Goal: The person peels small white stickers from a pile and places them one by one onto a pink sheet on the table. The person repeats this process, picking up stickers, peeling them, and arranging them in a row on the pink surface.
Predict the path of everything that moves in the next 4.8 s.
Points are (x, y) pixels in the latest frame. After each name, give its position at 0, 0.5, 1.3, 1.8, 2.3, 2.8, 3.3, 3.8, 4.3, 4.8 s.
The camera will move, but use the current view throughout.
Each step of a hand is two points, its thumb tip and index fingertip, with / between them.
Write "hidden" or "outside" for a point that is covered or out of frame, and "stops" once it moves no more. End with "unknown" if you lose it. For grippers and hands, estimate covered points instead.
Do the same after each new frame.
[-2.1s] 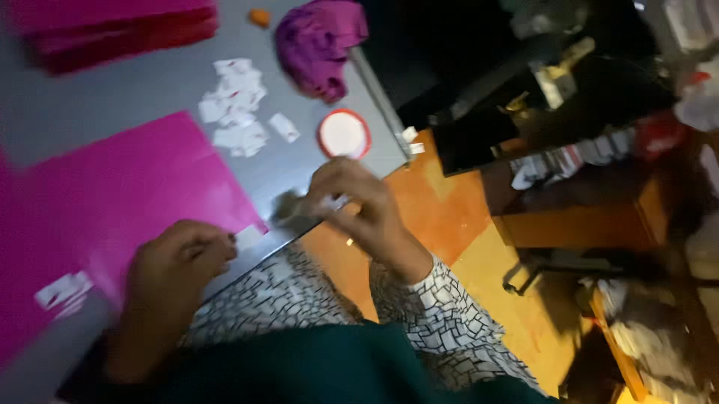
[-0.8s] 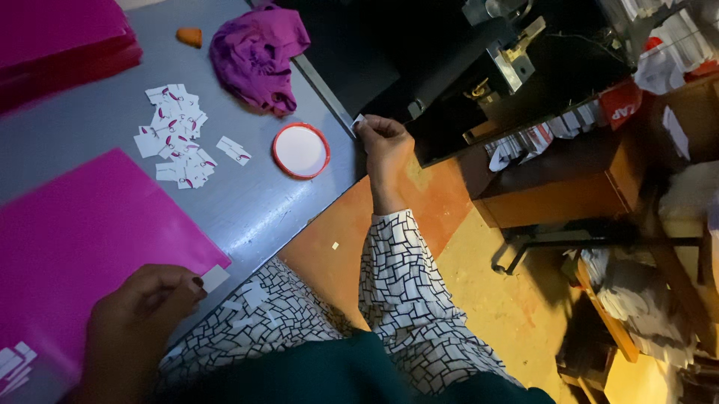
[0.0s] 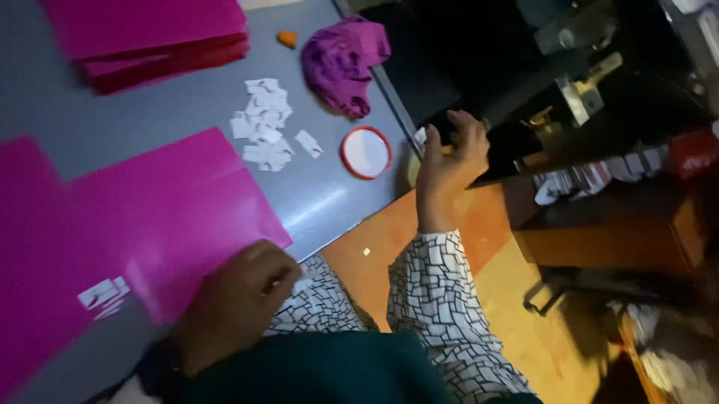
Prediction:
small white sticker with red mark: (306, 140) (303, 143) (298, 146) (294, 157) (299, 186) (305, 220) (312, 261) (299, 274) (296, 283) (294, 288)
left hand: (292, 271)/(295, 273) (284, 297)/(308, 289) (261, 284)/(279, 287) (259, 288)/(271, 286) (257, 290)/(272, 287) (256, 287)/(270, 286) (284, 281)/(288, 268) (288, 284)/(290, 282) (287, 290)/(290, 285) (283, 294)/(285, 291)
right hand: (429, 127)/(446, 114) (301, 142)/(311, 141) (299, 146)/(310, 143) (313, 168)/(308, 162) (315, 192)/(308, 190) (321, 254)/(303, 228) (318, 264)/(326, 254) (299, 286)/(308, 269) (291, 293)/(301, 282) (289, 297)/(297, 285)

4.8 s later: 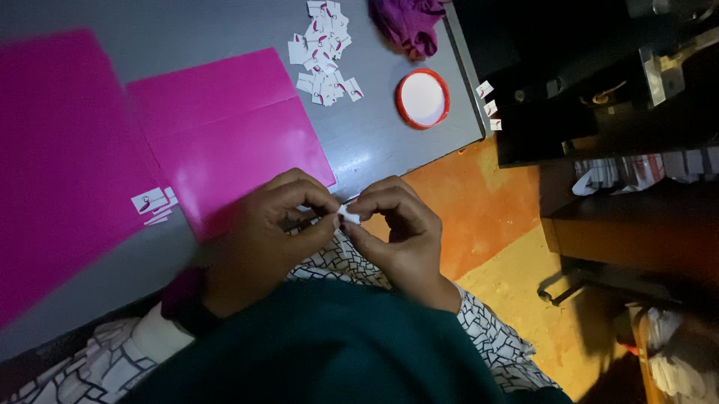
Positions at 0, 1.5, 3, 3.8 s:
small white sticker with red mark: (348, 214) (316, 204) (314, 219) (314, 220)
left hand: (337, 219)/(339, 216) (323, 212)/(323, 195) (325, 231)/(324, 206) (326, 234)/(324, 208)
right hand: (341, 224)/(352, 212) (338, 213)/(335, 209) (332, 226)/(327, 228) (333, 228)/(327, 228)

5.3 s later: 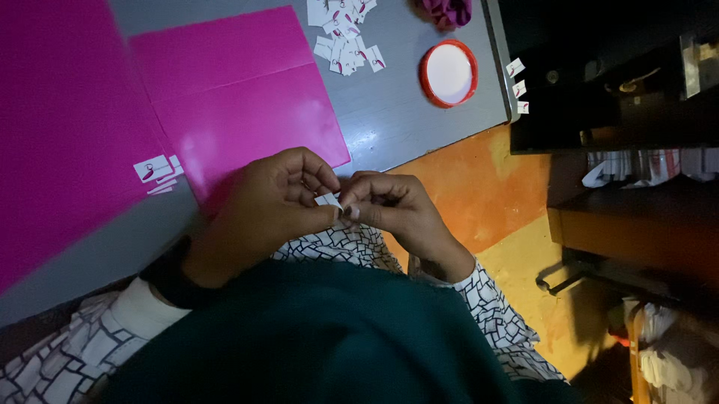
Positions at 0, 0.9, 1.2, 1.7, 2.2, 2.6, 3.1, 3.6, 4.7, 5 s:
small white sticker with red mark: (328, 201) (328, 201) (328, 201) (327, 202) (328, 201) (328, 200) (328, 201) (328, 201) (317, 147) (313, 131)
left hand: (339, 214)/(338, 190) (340, 217)/(338, 189) (339, 215)/(338, 189) (345, 217)/(337, 190) (339, 216)/(338, 190) (340, 215)/(339, 189) (337, 215)/(337, 191) (337, 215)/(336, 191) (332, 166)/(338, 139) (328, 148)/(332, 123)
right hand: (346, 210)/(341, 210) (347, 211)/(341, 211) (346, 211)/(340, 211) (347, 211)/(341, 211) (349, 210)/(341, 211) (348, 210)/(342, 210) (348, 210)/(340, 209) (348, 211)/(341, 209) (332, 157)/(329, 162) (329, 138)/(330, 143)

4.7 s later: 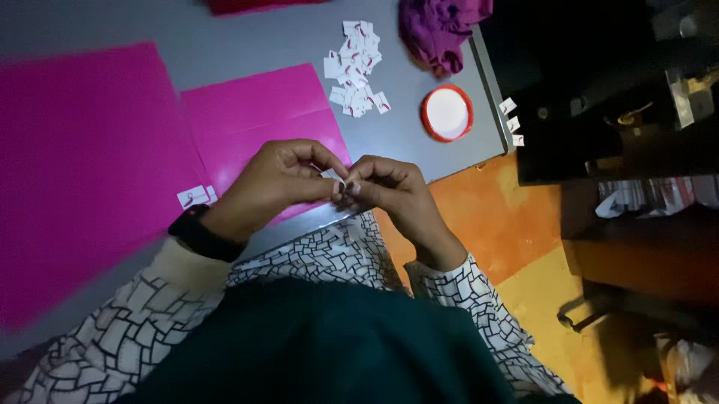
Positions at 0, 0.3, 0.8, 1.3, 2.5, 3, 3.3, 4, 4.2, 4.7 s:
small white sticker with red mark: (334, 176) (330, 163) (329, 164) (328, 163) (328, 165) (328, 167) (327, 168) (327, 169) (328, 169) (347, 163)
left hand: (346, 191)/(351, 169) (342, 176)/(346, 156) (341, 178)/(346, 158) (339, 182)/(343, 156) (339, 183)/(340, 156) (340, 183)/(338, 157) (339, 183)/(338, 158) (338, 185)/(338, 159) (339, 186)/(336, 160) (336, 166)/(341, 158)
right hand: (346, 184)/(343, 189) (343, 169)/(344, 173) (340, 172)/(341, 174) (339, 172)/(340, 176) (334, 169)/(336, 175) (338, 174)/(340, 177) (337, 177)/(336, 179) (336, 177)/(338, 181) (335, 174)/(336, 178) (352, 166)/(349, 168)

